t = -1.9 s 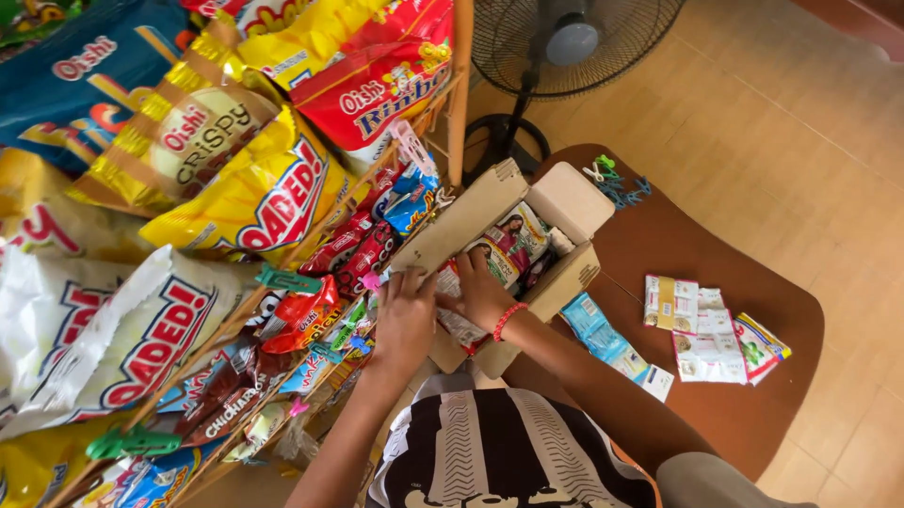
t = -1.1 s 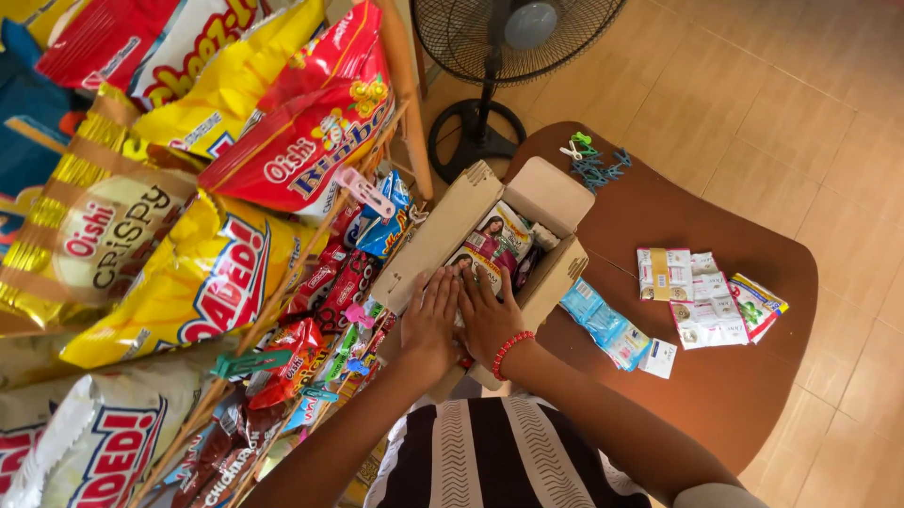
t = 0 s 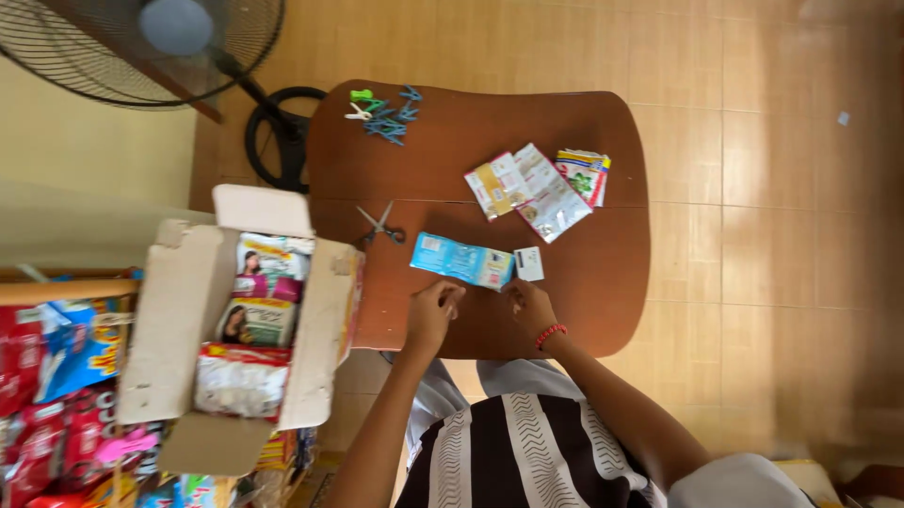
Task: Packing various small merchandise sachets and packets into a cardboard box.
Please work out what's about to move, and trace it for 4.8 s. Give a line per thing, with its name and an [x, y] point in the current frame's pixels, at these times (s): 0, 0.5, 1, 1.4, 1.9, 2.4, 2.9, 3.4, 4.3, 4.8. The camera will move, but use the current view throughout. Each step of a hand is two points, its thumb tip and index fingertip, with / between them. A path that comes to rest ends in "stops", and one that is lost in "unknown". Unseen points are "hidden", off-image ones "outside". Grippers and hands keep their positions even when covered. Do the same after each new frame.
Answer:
Ariel detergent sachet bundle: [582, 176] [582, 176] [582, 173] [579, 175] [586, 211] [546, 286] [514, 335] [482, 357] [187, 306] [195, 292]
left hand: [463, 289]/[460, 294] [471, 284]/[474, 285] [473, 291]/[478, 284] [490, 284]/[497, 276] [495, 287]/[502, 279] [535, 276]/[497, 254] [521, 352]/[485, 326] [454, 356]/[442, 361] [168, 309]/[173, 305] [192, 296]/[180, 305]
right hand: [514, 296]/[505, 290] [574, 250]/[573, 243] [583, 190]/[596, 189] [570, 195]/[589, 206] [586, 222]/[581, 225] [572, 299]/[559, 301] [527, 272]/[490, 276] [486, 267]/[454, 289] [171, 293]/[187, 265] [240, 296]/[204, 278]

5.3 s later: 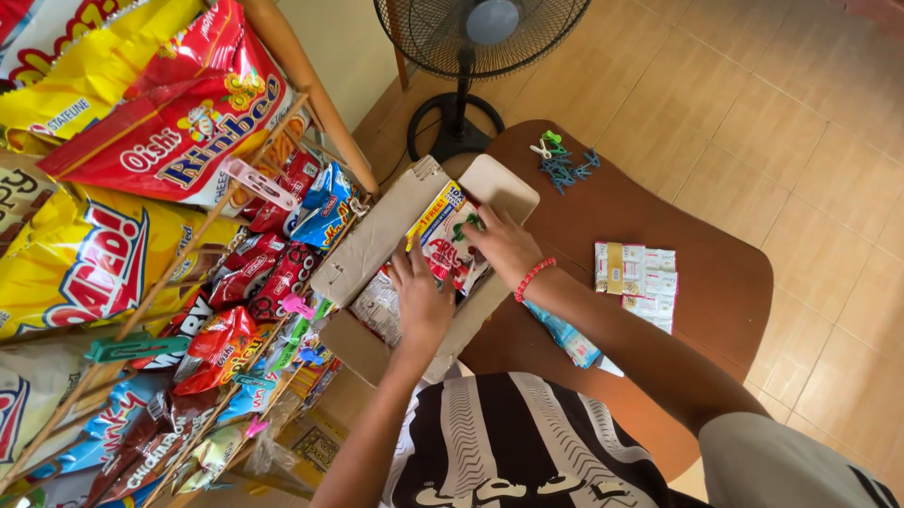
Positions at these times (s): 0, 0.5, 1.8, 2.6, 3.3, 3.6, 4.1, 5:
Ariel detergent sachet bundle: [452, 238] [458, 228] [481, 245] stops
white Dove soap box: [612, 367] [612, 367] [612, 367] [619, 356] [607, 374] [545, 351] [434, 268] [427, 266]
left hand: [450, 279]/[412, 234] [482, 274]/[457, 214] [582, 365]/[590, 357] [601, 380]/[605, 371] [627, 375]/[612, 342] [559, 375]/[532, 334] [422, 339]/[417, 308] [445, 333]/[414, 290]
right hand: [492, 249]/[466, 229] [469, 232]/[443, 198] [652, 403]/[645, 392] [629, 382]/[643, 336] [631, 406]/[645, 352] [564, 424]/[573, 341] [436, 312]/[419, 276] [432, 302]/[423, 266]

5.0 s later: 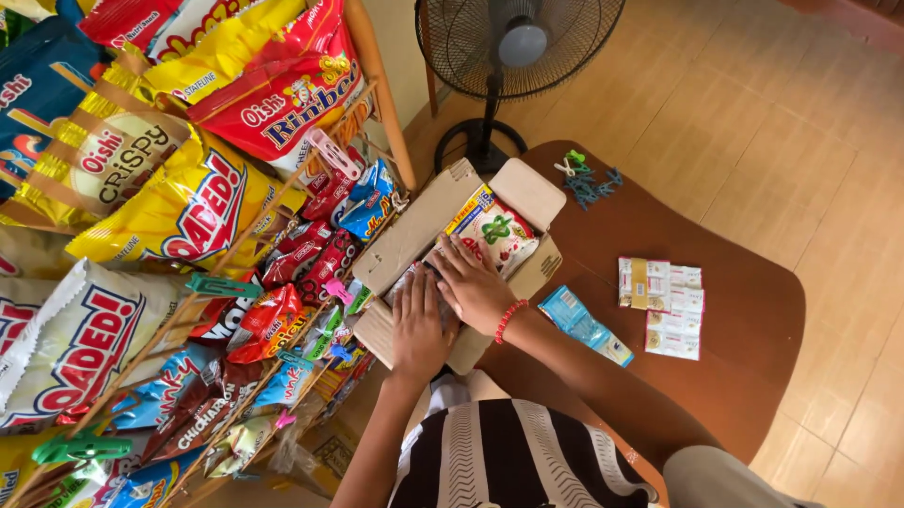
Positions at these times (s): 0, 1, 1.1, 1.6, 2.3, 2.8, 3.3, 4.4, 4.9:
white Dove soap box: [441, 260] [443, 267] [444, 263] [449, 265] [443, 267] [440, 280] stops
Dove sachet bundle with gold band: [643, 284] [643, 284] [643, 284] [643, 284] [643, 284] [643, 284] [643, 284] [642, 283] [671, 380]
left hand: [454, 316]/[427, 272] [457, 313]/[421, 274] [450, 314]/[420, 278] [450, 316]/[420, 279] [449, 322]/[427, 283] [590, 361]/[607, 338] [600, 375]/[607, 364] [582, 375]/[587, 366] [655, 375]/[634, 350]
right hand: [444, 287]/[437, 252] [460, 287]/[443, 258] [470, 303]/[447, 278] [454, 296]/[444, 270] [461, 302]/[454, 281] [632, 361]/[627, 350] [690, 391]/[680, 384] [650, 296]/[652, 298] [692, 356]/[676, 348]

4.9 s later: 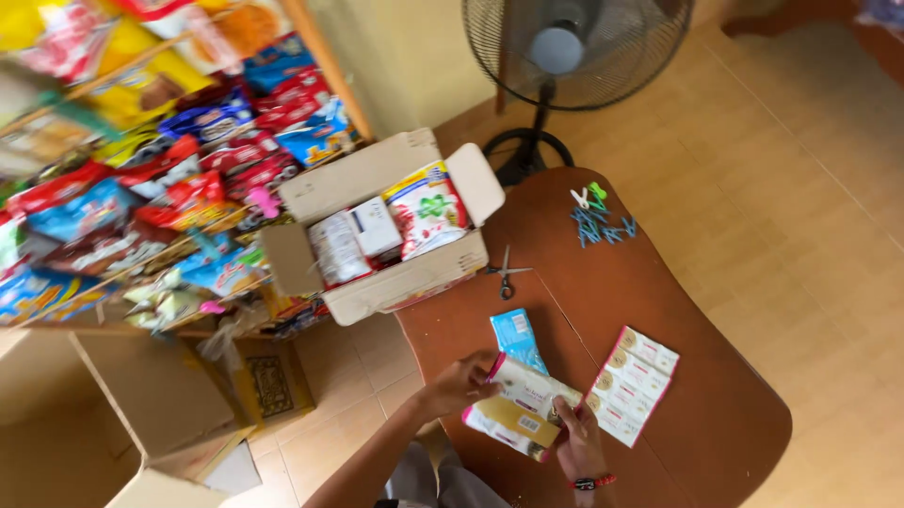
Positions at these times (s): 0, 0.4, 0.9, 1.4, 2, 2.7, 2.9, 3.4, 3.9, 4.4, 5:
Dove sachet bundle with gold band: [521, 408] [452, 412] [411, 395] [412, 357] [322, 288] [298, 210] [293, 208] [297, 211] [322, 227] stops
white and pink Dove sachet strip: [631, 385] [631, 385] [631, 385] [631, 385] [631, 385] [631, 385] [631, 385] [631, 385] [631, 385] [631, 385] [595, 371]
left hand: [500, 389]/[500, 361] [425, 395]/[427, 381] [391, 402]/[387, 389] [402, 374]/[398, 359] [278, 320]/[251, 276] [290, 270]/[277, 205] [300, 261]/[283, 195] [307, 258]/[296, 202] [381, 304]/[409, 273] [472, 392]/[487, 390] [448, 380]/[464, 374]
right hand: [561, 399]/[555, 387] [464, 422]/[458, 401] [424, 394]/[432, 390] [446, 364]/[448, 357] [354, 298]/[368, 276] [319, 215]/[316, 189] [293, 200]/[286, 169] [294, 200]/[301, 165] [427, 304]/[433, 273] [552, 456]/[566, 449] [564, 403]/[607, 426]

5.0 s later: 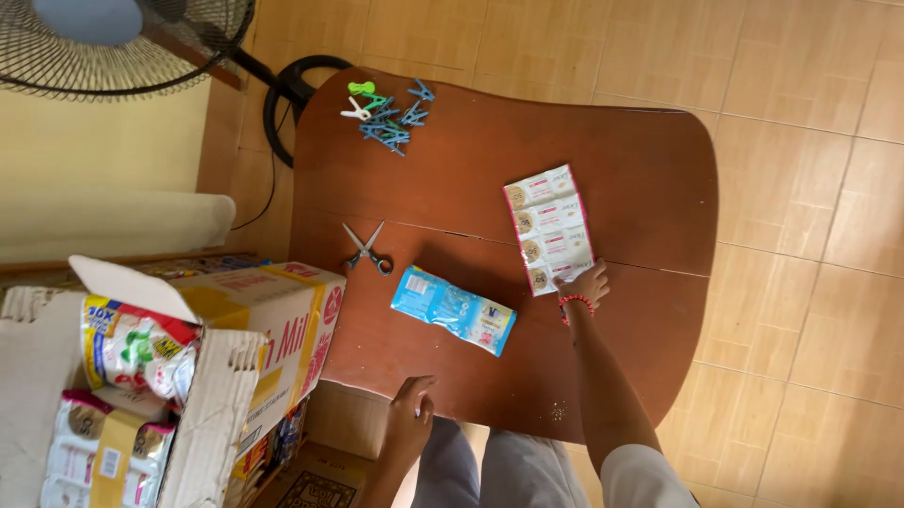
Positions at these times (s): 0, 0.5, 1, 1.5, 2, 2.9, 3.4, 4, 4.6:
white and pink Dove sachet strip: [549, 229] [542, 235] [454, 435] outside outside outside outside outside outside
left hand: [424, 399]/[432, 379] [424, 419]/[431, 400] [389, 470]/[387, 435] outside outside outside outside outside outside
right hand: [551, 283]/[601, 263] [560, 275]/[570, 276] [505, 360]/[512, 338] outside outside outside outside outside outside

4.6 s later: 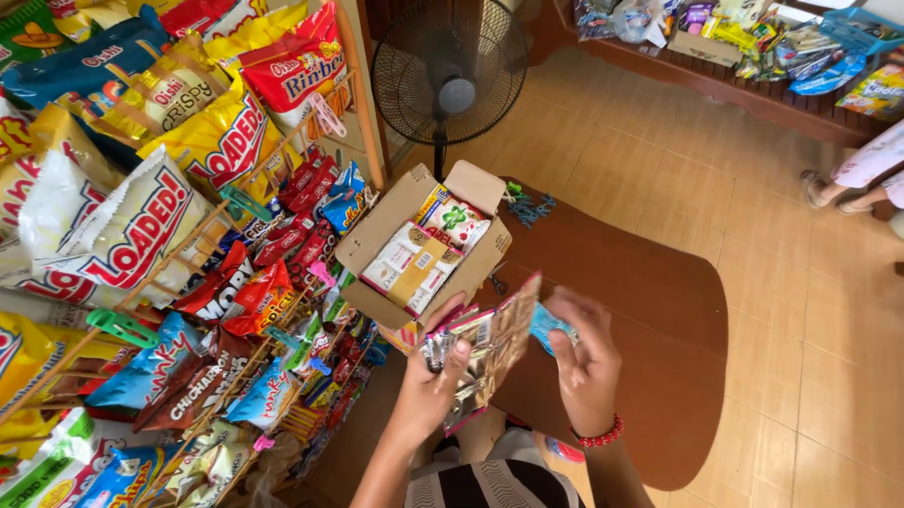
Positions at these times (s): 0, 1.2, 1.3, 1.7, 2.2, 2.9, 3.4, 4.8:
white and pink Dove sachet strip: [480, 353] [467, 332] [463, 344] [417, 345] [375, 368] [383, 356] [407, 324] [425, 236]
left hand: [470, 338]/[467, 298] [440, 321]/[416, 284] [435, 316]/[414, 284] [445, 342]/[397, 292] [362, 358]/[339, 320] [381, 349]/[375, 330] [402, 332]/[380, 323] [444, 276]/[408, 259]
right hand: [550, 327]/[572, 292] [505, 332]/[499, 321] [494, 340]/[486, 324] [438, 356]/[442, 304] [403, 385]/[393, 360] [405, 324]/[359, 323] [418, 326]/[398, 295] [420, 230]/[398, 221]

